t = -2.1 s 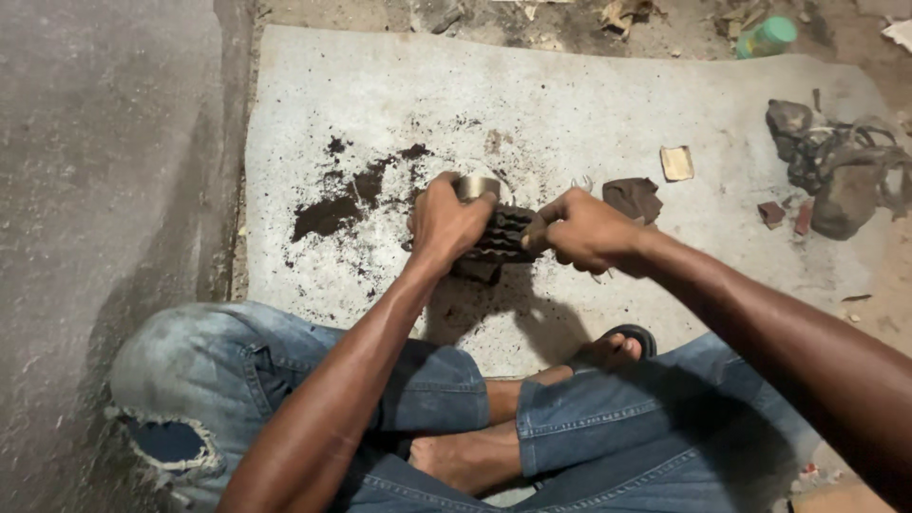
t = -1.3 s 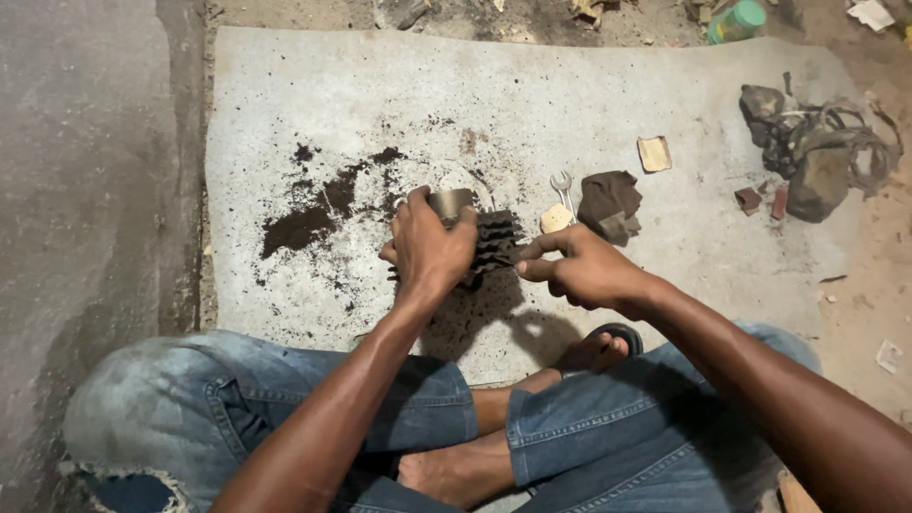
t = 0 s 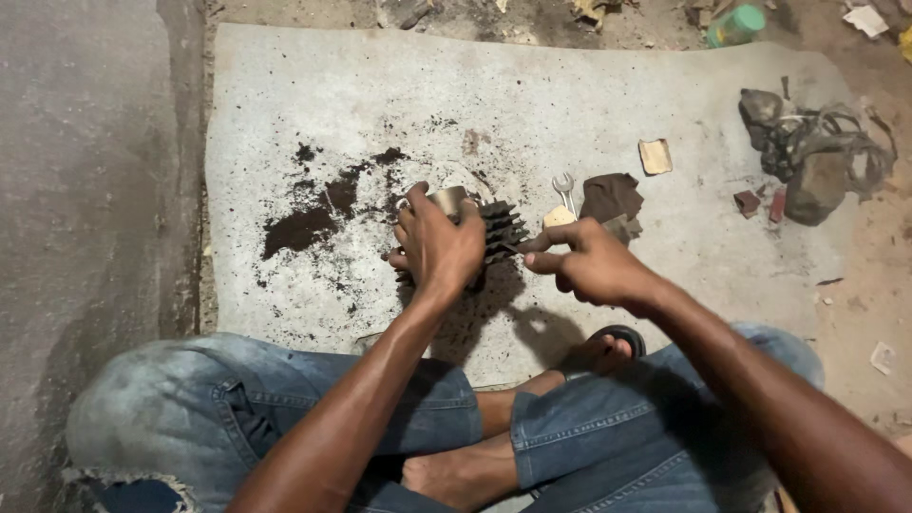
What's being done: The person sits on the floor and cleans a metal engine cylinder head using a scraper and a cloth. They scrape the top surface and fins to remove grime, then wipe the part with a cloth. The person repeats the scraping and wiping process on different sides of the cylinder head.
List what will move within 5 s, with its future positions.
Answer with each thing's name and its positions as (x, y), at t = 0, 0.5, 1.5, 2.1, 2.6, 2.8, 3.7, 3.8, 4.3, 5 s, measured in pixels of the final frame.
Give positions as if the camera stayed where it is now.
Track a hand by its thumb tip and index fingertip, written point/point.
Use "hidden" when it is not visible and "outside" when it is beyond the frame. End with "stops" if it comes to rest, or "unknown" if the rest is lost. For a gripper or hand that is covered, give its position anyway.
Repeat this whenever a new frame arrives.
finned metal engine cylinder: (484, 231) (478, 230) (444, 229) (455, 248) (454, 250) (455, 249) (457, 250) (456, 251) stops
thin metal scraper blade: (514, 249) (512, 248) (512, 224) (511, 255) (524, 261) (514, 257) stops
left hand: (471, 206)/(416, 188) (464, 207)/(414, 188) (420, 190)/(421, 192) (441, 205)/(432, 218) (441, 212)/(431, 215) (442, 210)/(434, 214) (440, 212)/(431, 216) (437, 216)/(426, 220) (441, 219)/(431, 225) (443, 217)/(434, 225)
right hand: (531, 258)/(529, 257) (525, 254)/(523, 247) (530, 241)/(518, 226) (528, 263)/(532, 261) (538, 267)/(540, 264) (530, 269)/(538, 270) (518, 269)/(527, 268) (516, 273)/(526, 273) (525, 266)/(520, 261) (519, 259)/(524, 262)

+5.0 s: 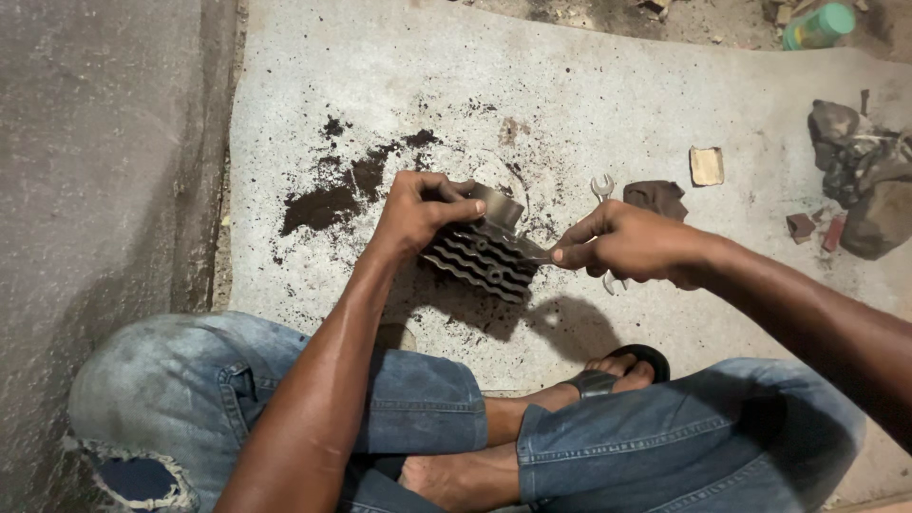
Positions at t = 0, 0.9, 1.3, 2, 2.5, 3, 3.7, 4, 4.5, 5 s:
finned metal engine cylinder: (482, 251) (490, 249) (483, 258) (482, 255) (478, 255) (477, 252) (474, 260) (473, 276) (472, 239) (486, 246)
thin metal scraper blade: (539, 258) (548, 257) (539, 265) (548, 266) (527, 264) (526, 256) (533, 270) (516, 307) (523, 270) (513, 252)
left hand: (473, 207)/(462, 214) (478, 213)/(467, 209) (470, 217)/(459, 220) (468, 211)/(458, 216) (466, 213)/(456, 217) (463, 198)/(454, 215) (465, 199)/(450, 221) (478, 199)/(462, 226) (403, 160)/(419, 170) (458, 187)/(453, 188)
right hand: (550, 261)/(554, 264) (562, 262)/(563, 260) (558, 268)/(560, 273) (555, 278)/(556, 270) (546, 295)/(541, 283) (545, 282)/(543, 268) (548, 272)/(541, 268) (529, 322)/(521, 307) (537, 286)/(535, 271) (529, 266)/(525, 254)

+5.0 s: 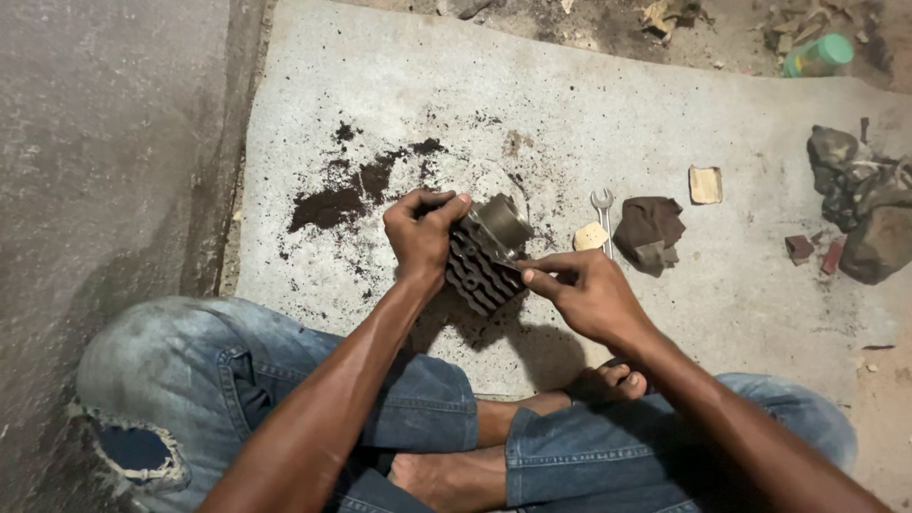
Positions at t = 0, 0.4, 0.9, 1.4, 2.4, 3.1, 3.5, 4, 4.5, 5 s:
finned metal engine cylinder: (484, 256) (483, 246) (498, 244) (500, 245) (502, 246) (499, 248) (496, 250) stops
thin metal scraper blade: (512, 264) (496, 231) (540, 239) (543, 239) (509, 220) (518, 218) (516, 233) (511, 224) (524, 220) (515, 216)
left hand: (461, 198)/(455, 199) (464, 189)/(458, 193) (479, 188)/(472, 190) (480, 186)/(473, 190) (481, 185)/(476, 188) (476, 187)/(471, 193) (477, 188)/(472, 194) (478, 190)/(471, 198) (459, 165)/(459, 202) (463, 159)/(460, 200)
right hand: (526, 278)/(523, 266) (509, 251)/(514, 241) (552, 261)/(532, 233) (556, 260)/(524, 225) (535, 247)/(511, 219) (525, 229)/(526, 209) (546, 254)/(534, 237) (535, 250)/(529, 236) (523, 230)/(524, 218) (536, 240)/(529, 221)

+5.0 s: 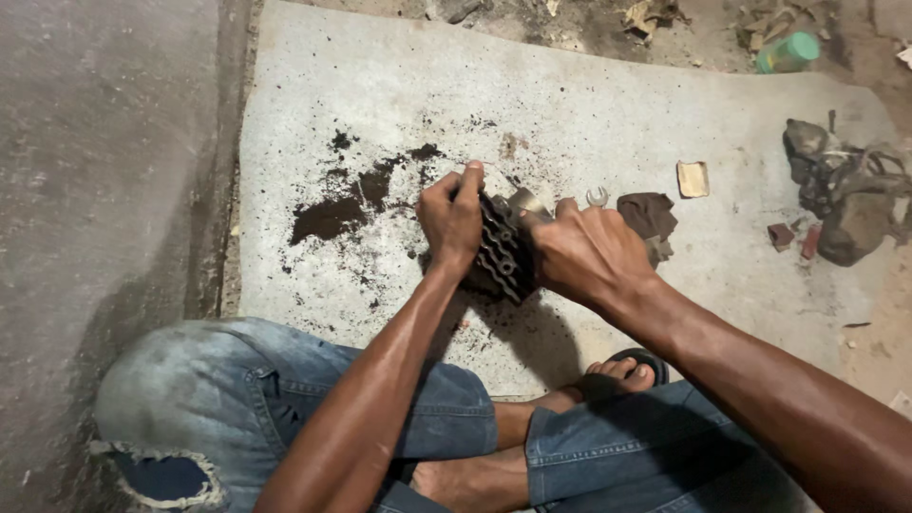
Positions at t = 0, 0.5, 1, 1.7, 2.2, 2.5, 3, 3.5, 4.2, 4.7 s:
thin metal scraper blade: (524, 219) (522, 223) (519, 226) (515, 208) (518, 208) (519, 209) (545, 200) (504, 231) (536, 178) (500, 227)
left hand: (470, 167)/(467, 207) (466, 168)/(468, 207) (470, 171)/(467, 210) (439, 168)/(456, 213) stops
right hand: (547, 242)/(538, 223) (544, 237)/(542, 229) (542, 247)/(534, 235) (524, 208)/(519, 210) (522, 220)/(517, 212) (518, 223)/(516, 219) (544, 211)/(540, 207) (515, 242)/(513, 230) (535, 204)/(538, 194) (512, 240)/(514, 227)

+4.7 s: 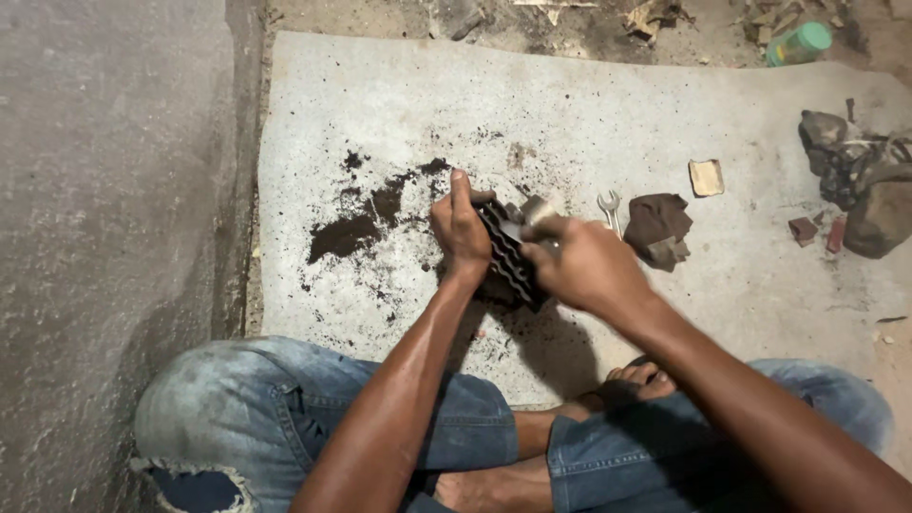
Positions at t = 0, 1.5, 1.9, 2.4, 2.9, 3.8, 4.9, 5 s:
thin metal scraper blade: (514, 232) (550, 241) (531, 233) (556, 253) (558, 254) (528, 229) (542, 241) (535, 236)
left hand: (452, 176)/(486, 203) (461, 168)/(474, 214) (464, 168)/(476, 217) (465, 164)/(476, 210) (477, 167)/(486, 208) (497, 203)/(475, 224) (515, 211)/(492, 228) (515, 214)/(491, 231)
right hand: (527, 245)/(528, 231) (555, 248)/(552, 259) (528, 245)/(528, 243) (551, 267)/(557, 282) (545, 259)/(546, 274) (538, 243)/(544, 239) (548, 250)/(560, 244) (544, 241)/(543, 242)

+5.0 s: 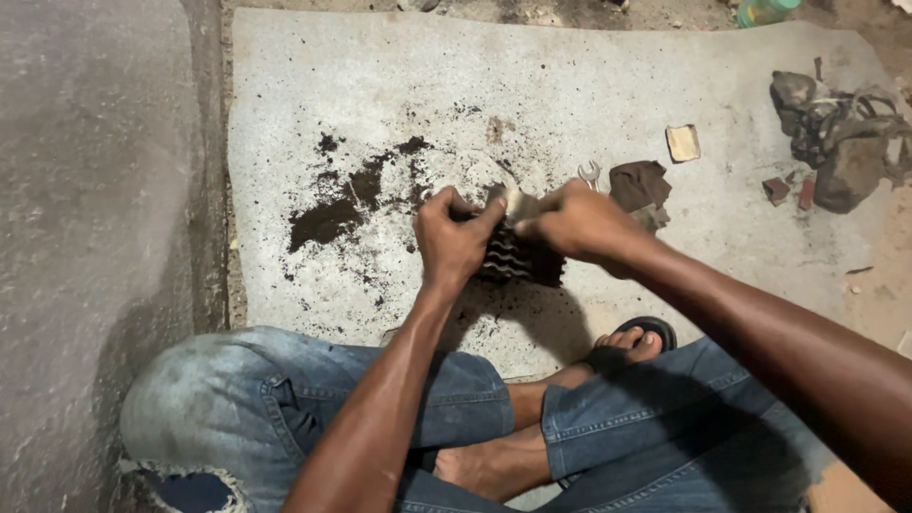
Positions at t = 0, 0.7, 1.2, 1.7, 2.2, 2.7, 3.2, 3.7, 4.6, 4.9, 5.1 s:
thin metal scraper blade: (519, 222) (552, 226) (536, 234) (530, 231) (540, 222) (523, 228) (530, 222) (522, 211) (519, 227) stops
right hand: (528, 227)/(527, 228) (561, 228)/(563, 234) (540, 240)/(544, 250) (542, 233)/(548, 242) (547, 210)/(571, 220) (531, 236)/(536, 235) (533, 213)/(544, 228) (536, 205)/(534, 211) (529, 230)/(549, 244) (525, 235)/(539, 231) (544, 231)/(558, 233)

